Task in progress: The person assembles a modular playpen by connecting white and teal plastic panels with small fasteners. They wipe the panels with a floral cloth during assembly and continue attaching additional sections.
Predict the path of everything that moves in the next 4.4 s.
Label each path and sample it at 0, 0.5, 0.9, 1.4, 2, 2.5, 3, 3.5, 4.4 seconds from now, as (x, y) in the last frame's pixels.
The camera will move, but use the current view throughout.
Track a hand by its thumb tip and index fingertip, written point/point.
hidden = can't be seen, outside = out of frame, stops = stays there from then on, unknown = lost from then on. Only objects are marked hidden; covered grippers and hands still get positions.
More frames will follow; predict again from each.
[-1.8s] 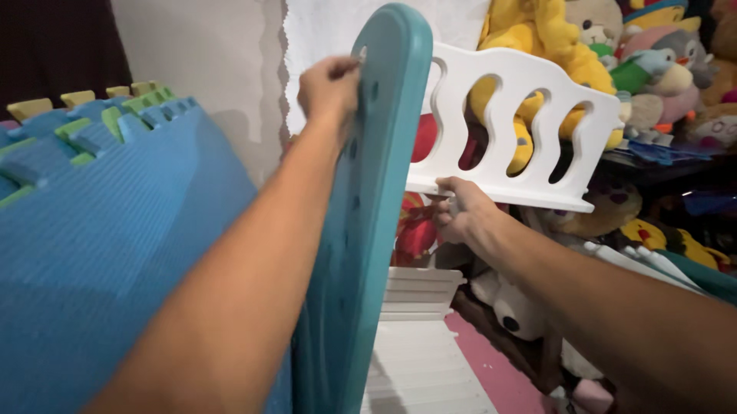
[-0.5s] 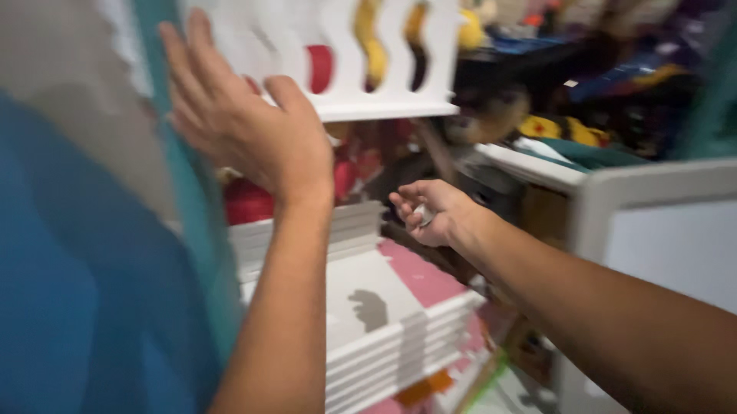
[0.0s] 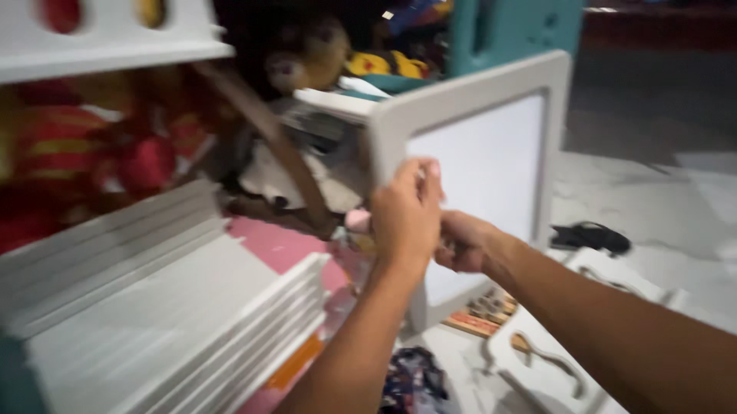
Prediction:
white plastic panel with wavy cutouts: hidden (573, 335) (574, 333) (595, 226) (565, 199) (453, 190) (378, 231) (376, 243) (479, 277)
navy floral cloth: (412, 383) (412, 383) (412, 383) (412, 383) (412, 383) (412, 383) outside (392, 377) (409, 345)
small white plastic nut: (386, 246) (499, 289) (502, 290) hidden hidden hidden hidden hidden hidden
left hand: (435, 176)/(435, 174) (496, 301)/(500, 294) (491, 305)/(496, 301) (514, 226)/(492, 223) (491, 175)/(494, 204) (283, 150)/(320, 169) (192, 185)/(244, 199) (215, 186)/(258, 211) (328, 209)/(344, 245)
right hand: (428, 218)/(436, 228) (593, 337)/(590, 344) (601, 369)/(604, 379) (568, 283)/(568, 292) (533, 252)/(520, 253) (435, 282)/(422, 297) (415, 350)/(419, 350) (455, 273)/(462, 286) (342, 197)/(357, 179)

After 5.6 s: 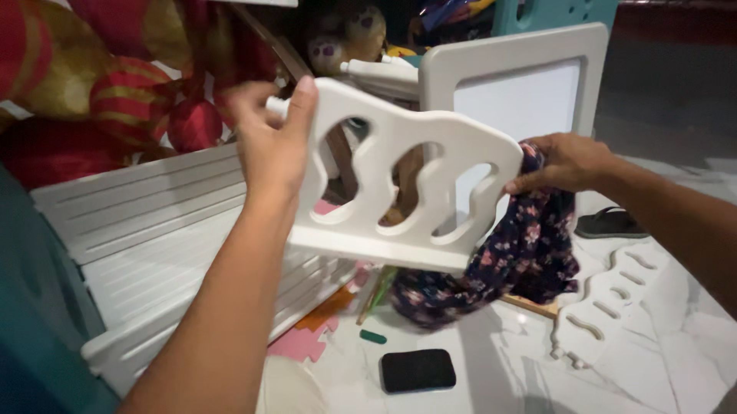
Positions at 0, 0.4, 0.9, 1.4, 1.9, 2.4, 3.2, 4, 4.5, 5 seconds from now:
white plastic panel with wavy cutouts: (397, 178) (397, 211) (446, 235) (453, 234) (468, 208) (465, 179) (478, 168) (452, 139) (427, 99) (410, 113)
navy floral cloth: (512, 247) (529, 221) (581, 251) (579, 220) (553, 168) (535, 233) (560, 212) (508, 181) (494, 293) (474, 273)
left hand: (318, 90)/(281, 94) (457, 159)/(423, 143) (481, 167)/(451, 172) (479, 162)/(452, 171) (461, 131)/(436, 140) (450, 110)/(429, 126) (438, 126)/(425, 158) (410, 86)/(406, 122) (358, 4)/(372, 50) (357, 41)/(367, 80)
right hand: (508, 193)/(511, 155) (502, 163)/(508, 122) (632, 74)/(630, 103) (612, 79)/(629, 78) (519, 120)/(525, 126) (537, 126)/(538, 117) (554, 81)/(573, 78) (498, 134)/(515, 115) (520, 236)/(518, 238) (479, 198)/(487, 186)

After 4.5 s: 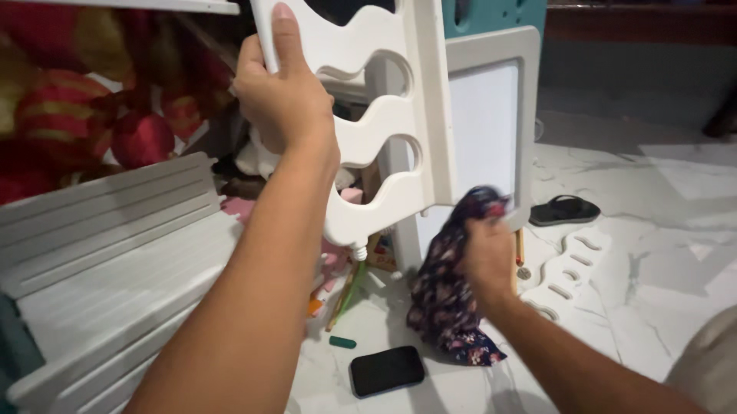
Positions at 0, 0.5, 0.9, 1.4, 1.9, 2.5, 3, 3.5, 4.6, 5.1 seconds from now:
white plastic panel with wavy cutouts: (363, 98) (350, 112) (396, 123) (345, 110) (355, 103) (360, 86) (431, 118) (427, 124) (409, 132) (417, 146)
navy floral cloth: (455, 282) (432, 265) (491, 115) (433, 269) (430, 225) (420, 261) (407, 256) (411, 279) (401, 274) (384, 247)
left hand: (280, 5)/(304, 51) (287, 42)/(305, 82) (342, 79)/(350, 115) (290, 49)/(298, 84) (298, 79)/(325, 92) (331, 110)/(335, 125) (356, 110)/(313, 108) (424, 167)/(417, 116) (410, 103)/(418, 69) (357, 66)/(360, 35)
right hand: (470, 225)/(469, 227) (429, 191)/(435, 180) (468, 30)/(480, 22) (421, 200)/(432, 192) (349, 145)/(354, 148) (371, 127)/(348, 110) (477, 105)/(471, 128) (471, 100)/(466, 136) (451, 119)/(447, 159) (429, 156)/(430, 178)

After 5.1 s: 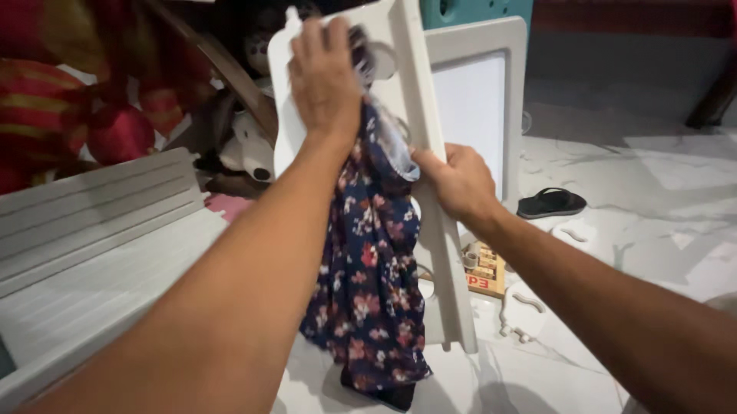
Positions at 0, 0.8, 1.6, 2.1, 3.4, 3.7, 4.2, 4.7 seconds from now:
white plastic panel with wavy cutouts: (403, 144) (415, 128) (445, 104) (472, 96) (433, 160) (406, 193) (421, 212) (469, 184)
navy floral cloth: (371, 247) (331, 249) (366, 289) (331, 266) (341, 221) (362, 291) (375, 311) (388, 269)
left hand: (341, 60)/(342, 27) (440, 194)/(443, 156) (399, 156)/(414, 120) (358, 166)/(343, 143) (341, 97)/(365, 87) (380, 105)/(388, 81) (399, 157)/(400, 116) (488, 139)/(427, 92)
right hand: (416, 154)/(417, 176) (470, 121)/(466, 159) (493, 114)/(483, 128) (520, 117)/(511, 132) (481, 145)/(470, 164) (452, 153)/(446, 169) (432, 154)/(450, 137) (458, 88)/(437, 102)

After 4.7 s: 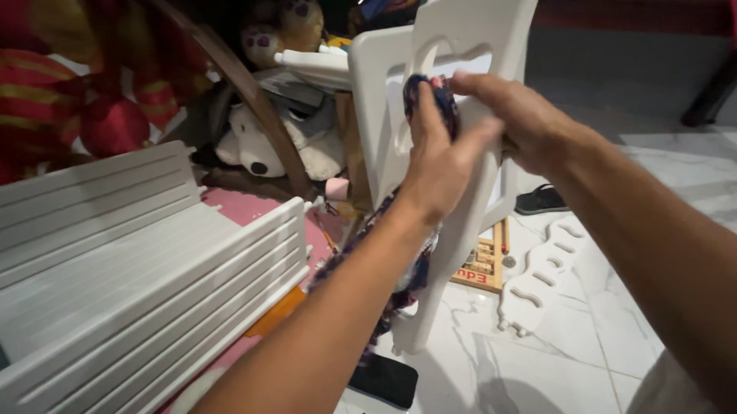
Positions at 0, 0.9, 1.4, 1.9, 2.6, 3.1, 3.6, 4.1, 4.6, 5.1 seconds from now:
white plastic panel with wavy cutouts: (466, 173) (452, 216) (450, 198) (441, 177) (449, 142) (445, 145) (452, 148) (465, 145) (477, 140) (483, 137)
navy floral cloth: (386, 259) (380, 253) (343, 246) (325, 258) (345, 244) (334, 253) (343, 267) (330, 311) (374, 309) (355, 296)
left hand: (486, 127)/(424, 81) (446, 32)/(452, 1) (398, 146)/(391, 118) (441, 145)/(450, 107) (467, 177)/(473, 148) (459, 187)/(466, 158) (442, 208)/(451, 179) (364, 184)/(367, 164) (372, 193)/(370, 172) (345, 184)/(339, 201)
right hand: (456, 75)/(434, 91) (463, 127)/(439, 123) (475, 84)/(460, 104) (489, 63)/(448, 99) (525, 64)/(491, 101) (525, 71)/(497, 104) (545, 61)/(517, 92) (574, 52)/(541, 82) (593, 41)/(559, 72) (610, 34)/(570, 69)

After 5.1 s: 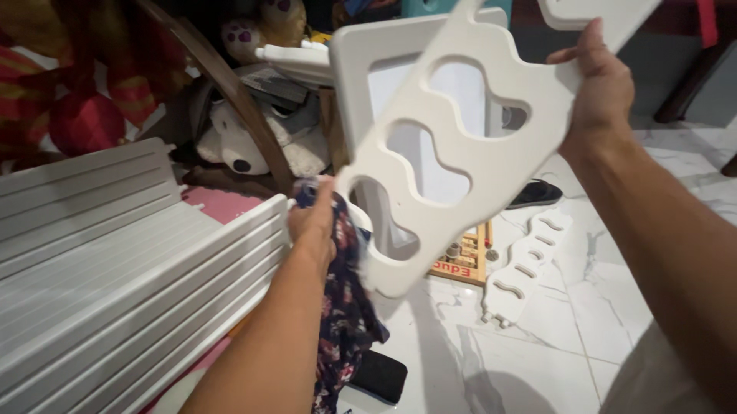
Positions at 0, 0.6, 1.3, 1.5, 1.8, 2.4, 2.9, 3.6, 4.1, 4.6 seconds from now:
white plastic panel with wavy cutouts: (472, 132) (481, 135) (444, 173) (439, 200) (431, 182) (426, 159) (331, 138) (205, 63) (163, 15) outside
navy floral cloth: (343, 293) (364, 278) (386, 255) (366, 227) (353, 236) (364, 331) stops
left hand: (333, 179)/(327, 197) (332, 170)/(328, 181) (359, 95)/(372, 102) (330, 38)/(345, 64) (343, 107)/(350, 117) (390, 169)/(373, 161) (270, 160)/(268, 172) (193, 120)/(199, 153) (155, 75)/(175, 95) (172, 49)/(229, 74)
right hand: (599, 28)/(559, 64) (518, 148)/(530, 162) (489, 162)/(499, 163) (482, 172)/(493, 158) (487, 157)/(502, 144) (479, 142)/(500, 110) (484, 80)/(481, 101) (464, 95)/(463, 95) (424, 105)/(419, 103) (411, 80)/(388, 103)

